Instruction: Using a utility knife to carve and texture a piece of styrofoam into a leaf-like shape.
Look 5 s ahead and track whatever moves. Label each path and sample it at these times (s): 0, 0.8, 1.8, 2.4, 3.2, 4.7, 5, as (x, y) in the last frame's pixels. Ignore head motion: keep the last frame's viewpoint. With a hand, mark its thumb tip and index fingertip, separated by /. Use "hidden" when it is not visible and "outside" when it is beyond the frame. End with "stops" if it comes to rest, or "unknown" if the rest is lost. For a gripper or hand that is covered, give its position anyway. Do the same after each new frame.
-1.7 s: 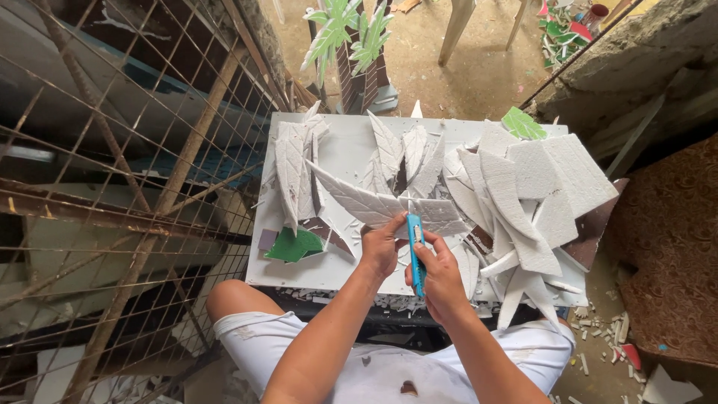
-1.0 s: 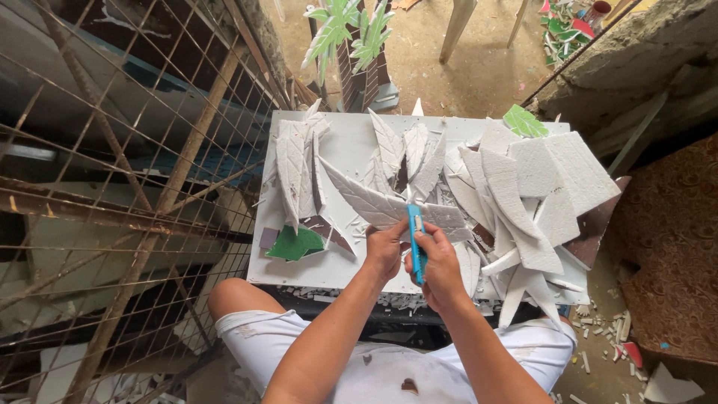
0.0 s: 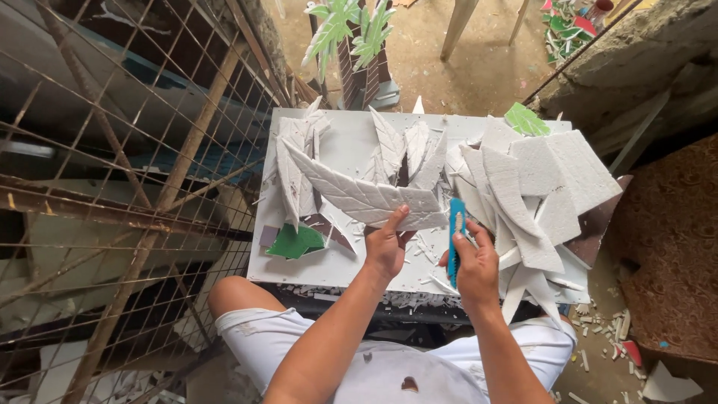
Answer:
blue utility knife: (457, 230) (438, 240) (434, 239) (433, 243) (428, 237) (418, 240) (417, 238)
left hand: (409, 211)/(396, 202) (407, 211)/(394, 203) (409, 213)/(396, 205) (410, 218)/(397, 209) (410, 213)/(397, 206) (413, 219)/(405, 212) (416, 234)/(409, 227)
right hand: (459, 234)/(458, 223) (441, 244)/(442, 224) (436, 243)/(438, 224) (436, 249)/(436, 228) (429, 240)/(430, 222) (419, 241)/(419, 223) (418, 240)/(418, 223)

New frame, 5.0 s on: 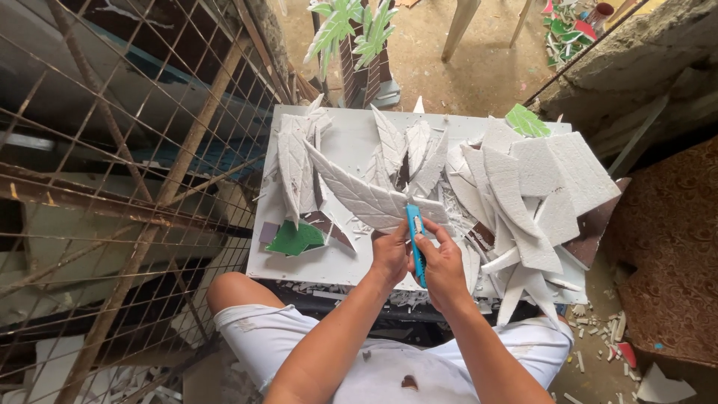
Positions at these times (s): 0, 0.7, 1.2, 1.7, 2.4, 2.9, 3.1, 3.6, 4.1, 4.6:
blue utility knife: (416, 235) (466, 237) (464, 240) (450, 247) (467, 197) (449, 216) (460, 211) (443, 221) (441, 219) (436, 232)
large carved white foam leaf: (368, 202) (307, 168) (306, 151) (307, 164) stops
small carved white foam leaf: (384, 175) (384, 175) (384, 175) (385, 174) (426, 202) (414, 198) (420, 203) (404, 210) (401, 215) (399, 215)
left hand: (415, 231)/(408, 225) (320, 198)/(288, 177) (331, 186)/(318, 162) (391, 190)/(376, 183) (422, 219)/(406, 196) (402, 192)/(394, 189) (406, 201)/(393, 186) (401, 193)/(402, 188) (398, 198)/(397, 191) (400, 200)/(394, 193)
right hand: (417, 237)/(418, 220) (460, 235)/(465, 232) (458, 239)/(461, 237) (441, 248)/(444, 250) (447, 199)/(461, 200) (428, 220)/(441, 221) (441, 214)/(453, 215) (445, 220)/(438, 226) (447, 226)/(441, 217) (433, 237)/(433, 220)

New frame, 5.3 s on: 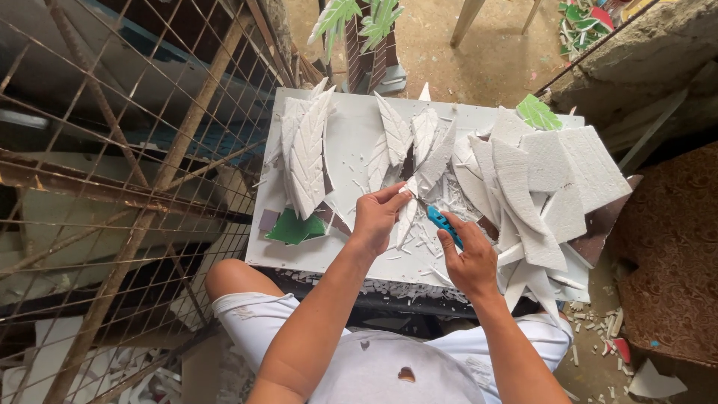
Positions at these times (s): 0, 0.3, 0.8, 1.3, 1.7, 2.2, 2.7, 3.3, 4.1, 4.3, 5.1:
blue utility knife: (443, 224) (443, 224) (444, 225) (444, 221) (444, 220) (445, 217) (444, 210) (451, 210) (468, 201) (493, 200) (438, 241)
small carved white foam leaf: (406, 213) (407, 213) (404, 215) (402, 215) (402, 216) (407, 219) (409, 220) (425, 208) (431, 200) (418, 191) (418, 189)
left hand: (411, 195)/(404, 185) (413, 198)/(407, 188) (409, 198)/(403, 188) (407, 198)/(403, 188) (407, 199)/(403, 189) (413, 201)/(408, 191) (414, 203)/(410, 193) (421, 195)/(412, 178) (438, 208)/(429, 206) (423, 199)/(414, 192) (424, 189)/(416, 185)
right hand: (441, 230)/(443, 212) (441, 228)/(442, 210) (442, 231)/(442, 213) (442, 226)/(441, 209) (443, 226)/(442, 209) (444, 220)/(443, 204) (444, 215)/(444, 198) (439, 211)/(437, 206) (452, 209)/(455, 197) (488, 200)/(480, 191) (441, 237)/(425, 231)

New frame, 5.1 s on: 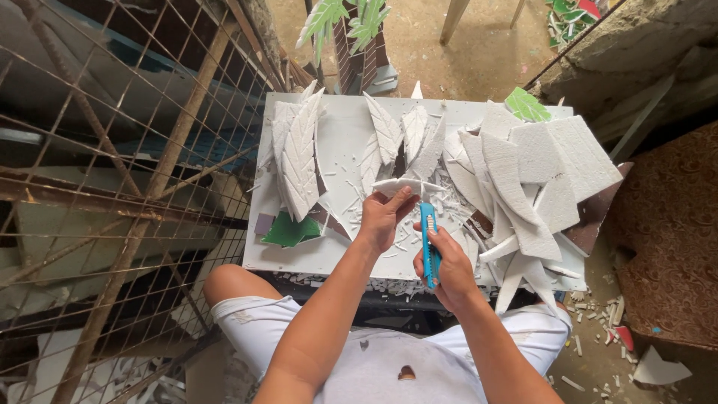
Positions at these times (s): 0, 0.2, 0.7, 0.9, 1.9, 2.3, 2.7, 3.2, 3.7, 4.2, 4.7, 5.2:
blue utility knife: (429, 236) (428, 235) (424, 234) (424, 234) (421, 226) (417, 227) (417, 227) (433, 222) (419, 226) (453, 203) (460, 210) (460, 203)
small carved white foam leaf: (407, 185) (408, 185) (407, 182) (408, 182) (412, 187) (412, 188) (412, 190) (406, 187) (402, 187) (408, 193) (412, 208) (412, 196)
left hand: (413, 185)/(406, 182) (413, 184)/(407, 180) (411, 180)/(405, 176) (413, 181)/(406, 176) (416, 189)/(410, 184) (415, 191)/(410, 185) (416, 193)/(410, 187) (416, 188)/(408, 185) (410, 187)/(399, 183) (414, 194)/(403, 183) (415, 209)/(411, 196) (421, 218)/(412, 204)
right hand: (431, 231)/(415, 226) (430, 229)/(414, 223) (427, 228)/(410, 222) (428, 227)/(411, 220) (425, 218)/(409, 211) (422, 219)/(405, 213) (421, 221)/(403, 215) (437, 216)/(421, 212) (420, 217)/(407, 216) (436, 200)/(437, 205) (442, 211)/(444, 214) (444, 203)/(445, 208)

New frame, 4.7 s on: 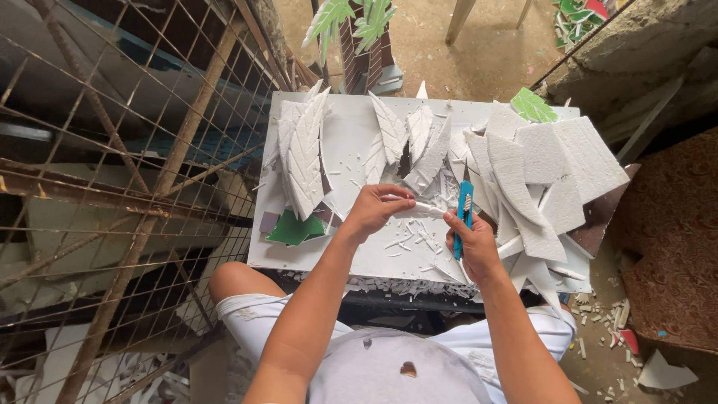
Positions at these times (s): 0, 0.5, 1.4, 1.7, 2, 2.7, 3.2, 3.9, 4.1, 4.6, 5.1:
blue utility knife: (463, 211) (463, 204) (455, 211) (439, 219) (424, 229) (424, 225) (426, 220) (431, 215) (443, 220) (457, 201) (474, 178)
small carved white foam leaf: (415, 209) (415, 196) (394, 184) (392, 184) (391, 185) (392, 184) (390, 184) (386, 182) (383, 180) (390, 175) (436, 193)
left hand: (418, 210)/(414, 197) (424, 218)/(416, 205) (417, 187)/(404, 187) (419, 185)/(407, 187) (415, 186)/(405, 188) (415, 188)/(406, 187) (416, 185)/(407, 186) (416, 182)/(406, 185) (407, 178)/(396, 182) (413, 187)/(405, 187) (424, 211)/(420, 202)
right hand: (445, 212)/(447, 215) (447, 204)/(448, 209) (453, 223)/(451, 219) (445, 235)/(443, 204) (427, 244)/(423, 217) (427, 243)/(424, 213) (429, 236)/(426, 208) (433, 231)/(432, 203) (444, 234)/(444, 206) (444, 210)/(446, 205) (442, 187)/(459, 187)

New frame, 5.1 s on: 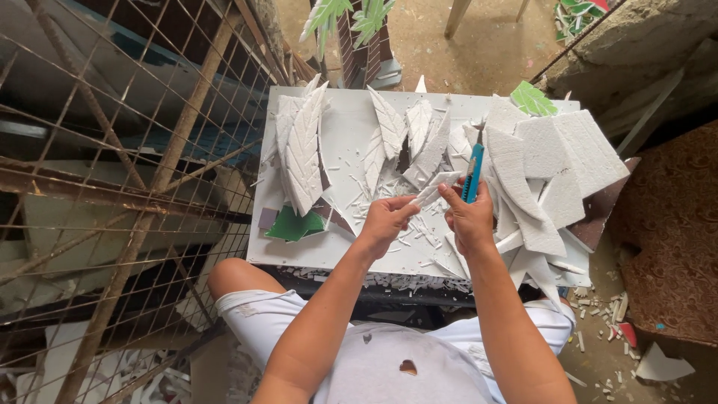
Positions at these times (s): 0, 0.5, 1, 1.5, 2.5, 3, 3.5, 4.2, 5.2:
blue utility knife: (473, 173) (476, 198) (420, 227) (420, 227) (416, 224) (415, 224) (410, 220) (478, 197) (471, 207)
small carved white foam leaf: (435, 189) (420, 172) (421, 173) (422, 177) (426, 181) (426, 183) (432, 187) (430, 195) (422, 204)
left hand: (423, 207)/(419, 198) (406, 179)/(399, 170) (406, 177)/(398, 167) (406, 179)/(400, 168) (410, 180)/(406, 170) (412, 182)/(408, 173) (420, 188)/(415, 180) (414, 192)/(404, 178) (424, 205)/(419, 199)
right hand: (441, 183)/(459, 182) (472, 197)/(458, 203) (420, 227)/(408, 219) (420, 225)/(408, 217) (416, 223)/(404, 215) (414, 222)/(402, 214) (412, 215)/(400, 212) (452, 201)/(467, 196) (444, 211)/(457, 209)

